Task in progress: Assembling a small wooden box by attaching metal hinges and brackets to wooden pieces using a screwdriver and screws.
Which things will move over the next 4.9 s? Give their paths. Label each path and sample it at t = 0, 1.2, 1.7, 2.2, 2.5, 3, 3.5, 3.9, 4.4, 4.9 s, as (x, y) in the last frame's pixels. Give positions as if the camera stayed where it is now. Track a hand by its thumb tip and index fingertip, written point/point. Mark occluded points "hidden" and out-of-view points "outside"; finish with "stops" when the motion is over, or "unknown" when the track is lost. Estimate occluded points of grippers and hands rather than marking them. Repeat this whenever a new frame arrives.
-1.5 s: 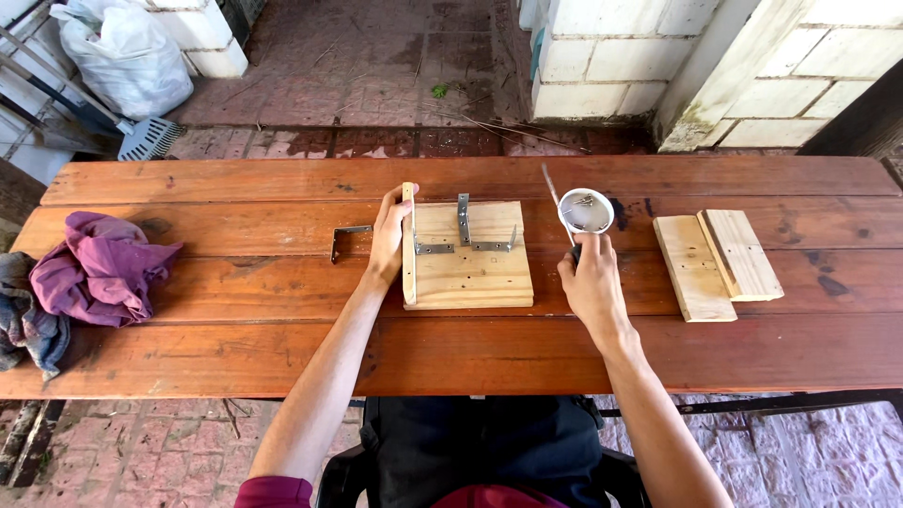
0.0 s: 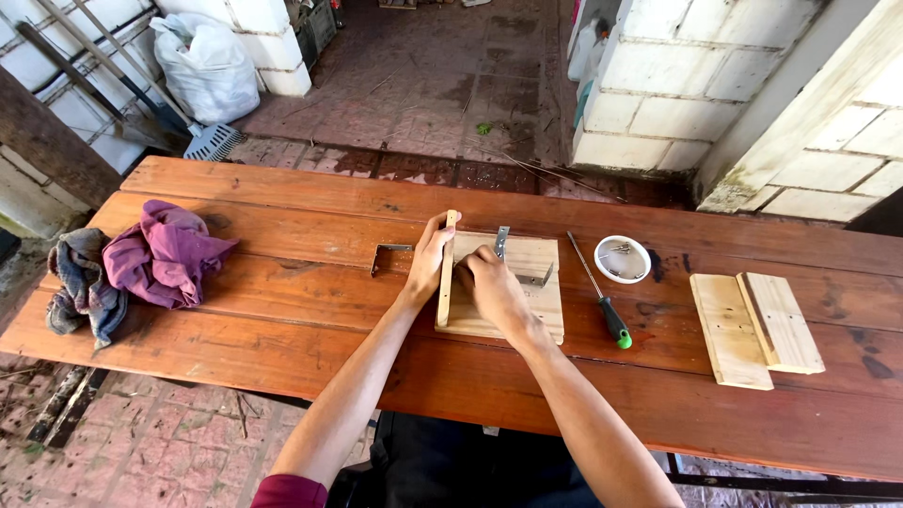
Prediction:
right hand: (467, 279)/(464, 273) (462, 279)/(464, 270) (460, 278)/(460, 272) (463, 285)/(462, 272) (472, 282)/(464, 268) (506, 318)/(509, 306) (620, 257)/(625, 253) (632, 255)/(635, 262) (622, 257)/(622, 261) (618, 261)/(618, 262)

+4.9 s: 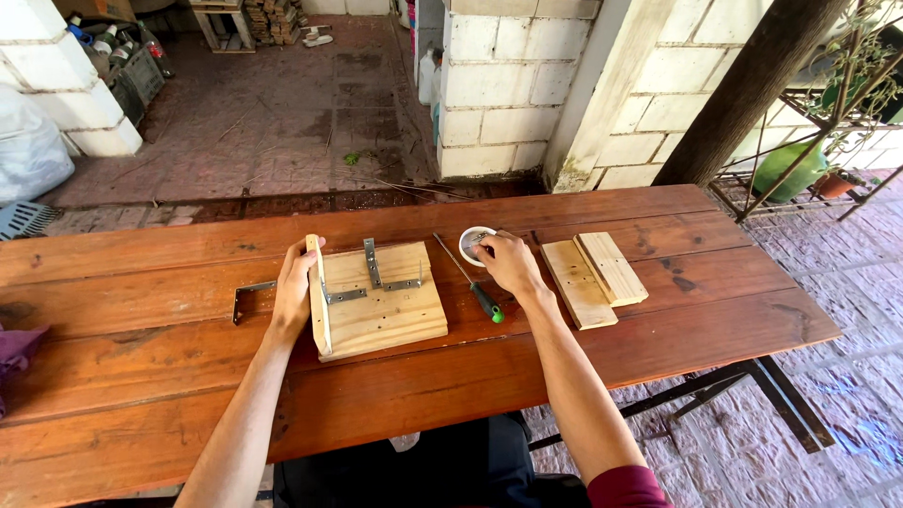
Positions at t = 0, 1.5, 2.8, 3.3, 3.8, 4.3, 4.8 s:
screwdriver with black and green handle: (470, 281) (470, 281) (415, 262) stops
right hand: (474, 248)/(476, 249) (459, 291)/(476, 277) (437, 240)/(429, 252) (435, 241)/(429, 253) (428, 254)/(430, 259) (442, 230)/(437, 243) (444, 247)/(439, 242)

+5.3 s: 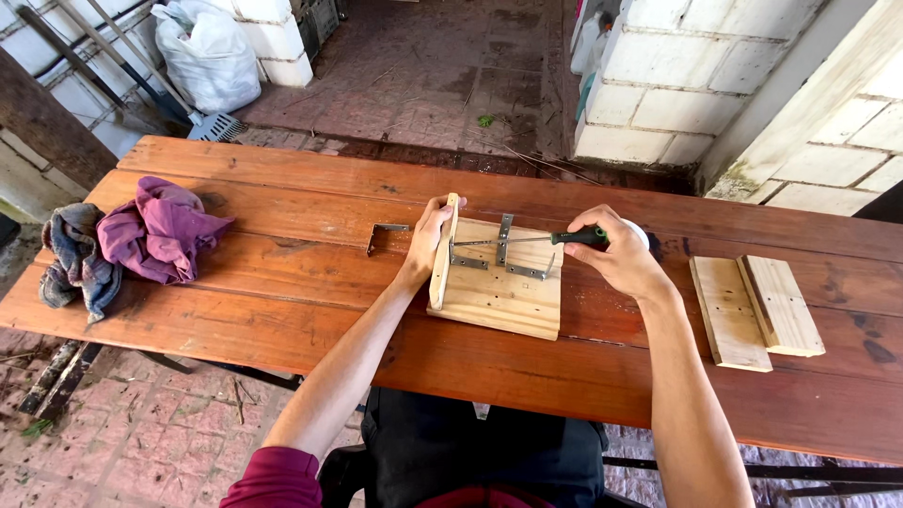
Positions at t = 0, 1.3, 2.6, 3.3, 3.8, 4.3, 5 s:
screwdriver with black and green handle: (546, 238) (544, 239) (604, 301) stops
right hand: (566, 248)/(571, 228) (557, 245)/(553, 226) (599, 315)/(607, 298) (460, 233)/(465, 237) (457, 239)/(456, 249) (458, 251)/(458, 244) (453, 240)/(452, 246)

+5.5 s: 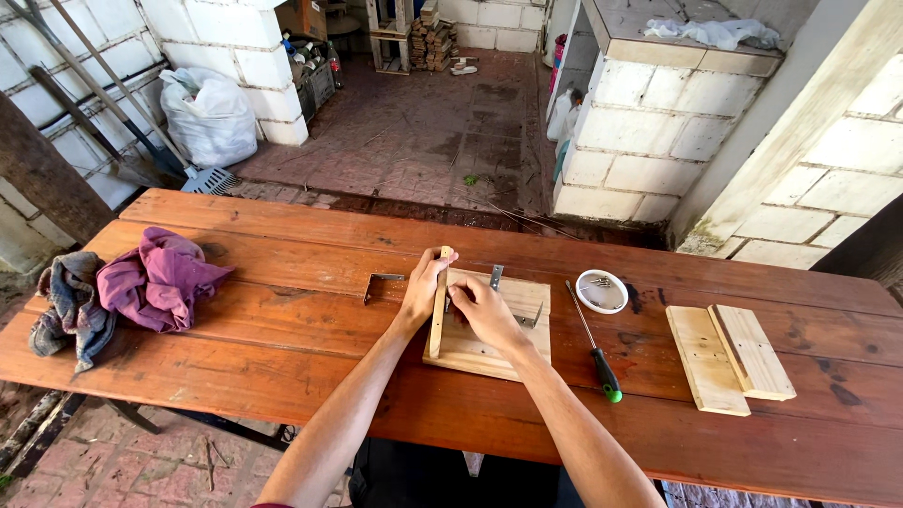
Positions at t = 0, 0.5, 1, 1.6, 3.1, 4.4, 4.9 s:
screwdriver with black and green handle: (594, 346) (594, 346) (594, 346) (594, 346) (594, 346) (557, 292) (553, 300)
right hand: (450, 292)/(446, 298) (450, 299)/(451, 291) (452, 299)/(453, 290) (454, 306)/(450, 297) (598, 287)/(597, 280) (567, 312)/(574, 299) (544, 327)/(542, 298)

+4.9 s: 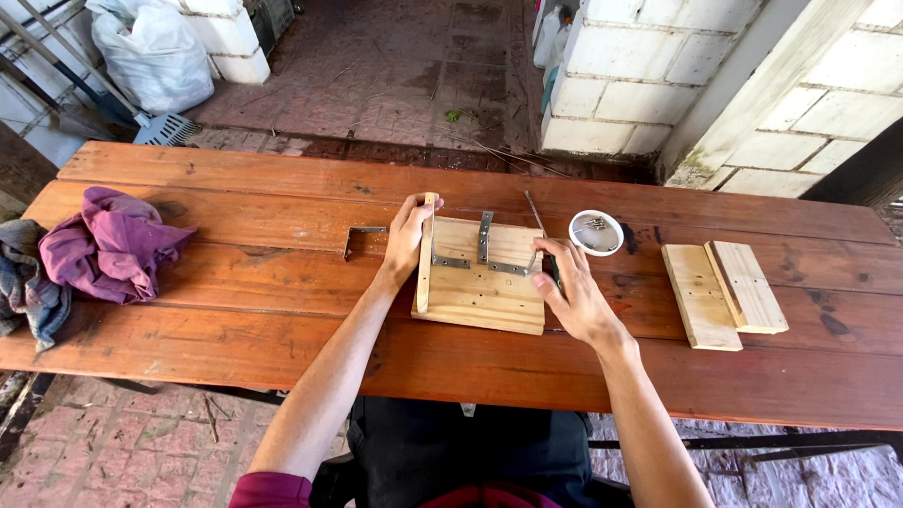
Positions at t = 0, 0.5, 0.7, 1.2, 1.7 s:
narrow wooden side panel: (426, 253) (423, 248) (416, 248) (402, 244) (492, 239)
left hand: (431, 206)/(439, 195) (423, 195)/(424, 178) (407, 191)/(405, 178) (363, 190)/(367, 181) (405, 201)/(424, 180)
right hand: (537, 274)/(534, 243) (534, 264)/(525, 244) (538, 257)/(541, 231) (404, 290)/(423, 259) (506, 302)/(524, 246)

